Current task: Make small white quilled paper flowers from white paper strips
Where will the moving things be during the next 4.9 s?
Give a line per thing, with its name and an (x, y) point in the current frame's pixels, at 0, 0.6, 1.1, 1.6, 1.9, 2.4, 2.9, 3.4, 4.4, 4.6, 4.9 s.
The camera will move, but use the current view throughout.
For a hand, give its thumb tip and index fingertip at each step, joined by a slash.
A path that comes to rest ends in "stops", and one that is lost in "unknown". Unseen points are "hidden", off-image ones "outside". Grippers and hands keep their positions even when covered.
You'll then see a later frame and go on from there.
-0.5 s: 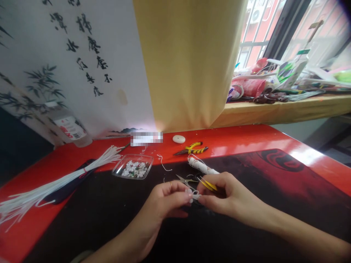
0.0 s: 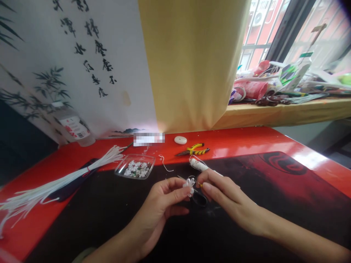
white looped flower: (190, 186) (190, 190) (193, 194) (196, 196) (194, 190) (196, 194) (200, 204) (188, 182) (194, 191) (193, 192) (193, 195)
yellow tweezers: (203, 186) (210, 189) (212, 194) (214, 189) (215, 187) (212, 192) (209, 196) (210, 191) (212, 183) (211, 185) (210, 189)
left hand: (192, 188)/(192, 188) (193, 188)/(193, 192) (196, 194)/(196, 197) (198, 196)/(198, 198) (194, 191)/(197, 189) (200, 195)/(200, 197) (205, 205)/(207, 212) (190, 184)/(188, 182) (193, 185)/(194, 190) (191, 184)/(193, 190) (191, 186)/(193, 193)
right hand: (205, 182)/(203, 191) (204, 190)/(203, 196) (204, 197)/(206, 206) (206, 199)/(205, 207) (209, 193)/(205, 193) (207, 192)/(204, 194) (212, 198)/(207, 198) (204, 179)/(201, 179) (201, 187)/(196, 188) (200, 191)/(195, 192) (200, 194)/(200, 195)

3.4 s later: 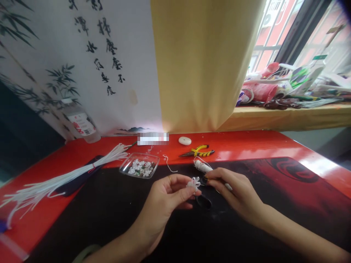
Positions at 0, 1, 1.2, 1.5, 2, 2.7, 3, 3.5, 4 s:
white looped flower: (195, 184) (201, 194) (199, 194) (199, 198) (199, 198) (194, 195) (195, 197) (199, 187) (200, 190)
yellow tweezers: (217, 195) (220, 186) (218, 188) (217, 193) (217, 192) (214, 190) (211, 189) (224, 197) (227, 203)
left hand: (197, 186)/(195, 184) (200, 187)/(200, 193) (198, 186)/(199, 193) (198, 188)/(199, 196) (198, 189)/(198, 196) (195, 185)/(192, 188) (197, 187)/(198, 188) (199, 193)/(194, 181) (199, 188)/(198, 185)
right hand: (211, 182)/(208, 181) (208, 189)/(202, 190) (206, 194)/(202, 194) (206, 197)/(206, 197) (206, 196)/(206, 198) (205, 194)/(200, 198) (201, 196)/(198, 196) (203, 187)/(203, 189) (205, 187)/(204, 192)

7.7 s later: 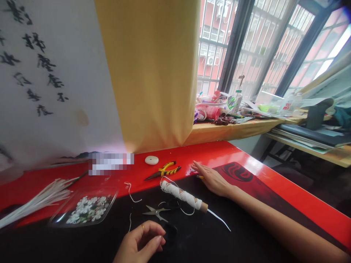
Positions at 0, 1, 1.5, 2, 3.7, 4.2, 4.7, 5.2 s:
white looped flower: (192, 170) hidden hidden (195, 167) (195, 167) (195, 167) (193, 164) (165, 216)
yellow tweezers: hidden (200, 175) (196, 178) hidden hidden hidden (202, 165) (187, 219)
right hand: (204, 177)/(194, 162) (203, 175)/(194, 161) (200, 177)/(189, 169) (200, 171)/(197, 163) (203, 164)/(203, 160) (205, 164)/(204, 160) (198, 165)/(197, 163) (177, 217)/(172, 218)

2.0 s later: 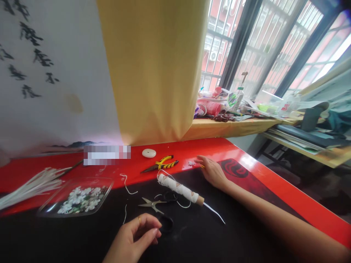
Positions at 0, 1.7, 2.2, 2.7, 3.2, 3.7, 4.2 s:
white looped flower: (190, 164) (190, 164) (190, 164) (190, 158) (162, 208) (152, 204) (153, 206)
yellow tweezers: hidden hidden hidden (200, 160) (184, 212) (178, 202) (171, 210)
right hand: (198, 166)/(195, 158) (201, 159)/(200, 156) (202, 159)/(202, 156) (196, 160)/(196, 158) (174, 210)/(170, 210) (173, 208)/(175, 201) (175, 210)/(172, 216)

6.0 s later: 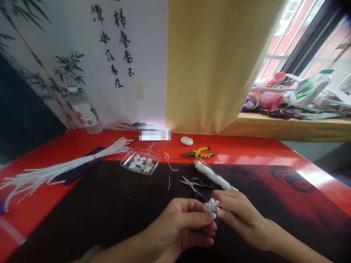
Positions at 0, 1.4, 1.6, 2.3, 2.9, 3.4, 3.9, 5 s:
white looped flower: (212, 207) (204, 200) (205, 200) (205, 201) (207, 200) (207, 210) (206, 208) (202, 200)
yellow tweezers: hidden (225, 199) (226, 199) (225, 198) (228, 198) (225, 205) (225, 204) (220, 193)
left hand: (215, 217)/(213, 217) (207, 200)/(207, 205) (208, 201)/(209, 205) (207, 203)/(210, 206) (209, 202)/(206, 204) (207, 204)/(209, 212) (207, 202)/(208, 208) (203, 199)/(201, 202)
right hand: (214, 210)/(221, 223) (210, 199)/(213, 206) (209, 203)/(212, 208) (208, 203)/(212, 207) (213, 189)/(212, 199) (210, 208)/(211, 210) (208, 203)/(210, 207) (206, 202)/(207, 204)

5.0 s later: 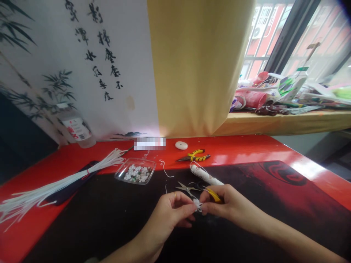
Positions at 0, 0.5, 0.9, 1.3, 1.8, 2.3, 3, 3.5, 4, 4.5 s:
white looped flower: (197, 205) (192, 199) (179, 194) (180, 194) (178, 195) (181, 195) stops
yellow tweezers: (214, 196) (215, 189) (219, 180) (225, 175) (222, 177) (221, 177) (223, 201) (230, 187) (215, 210) (208, 213)
black-handled scissors: (191, 191) (191, 191) (191, 191) (191, 191) (191, 191) (191, 191) (192, 188) (208, 175) stops
spool of white cord: (211, 180) (211, 180) (211, 180) (211, 180) (211, 180) (211, 180) (211, 180) (224, 171) stops
left hand: (198, 205)/(197, 207) (189, 194)/(190, 195) (171, 178)/(175, 177) (176, 192)/(179, 186) (180, 202)/(180, 194) (179, 201)/(180, 189) (142, 153)/(143, 154) (125, 145)/(126, 146) (129, 168)/(130, 169) (135, 170)/(136, 166)
right hand: (201, 207)/(203, 208) (202, 194)/(203, 203) (207, 183)/(205, 188) (213, 175)/(215, 185) (211, 179)/(214, 189) (210, 180)/(211, 189) (203, 206)/(197, 193) (215, 184)/(209, 176) (205, 207)/(195, 203) (210, 208)/(194, 202)

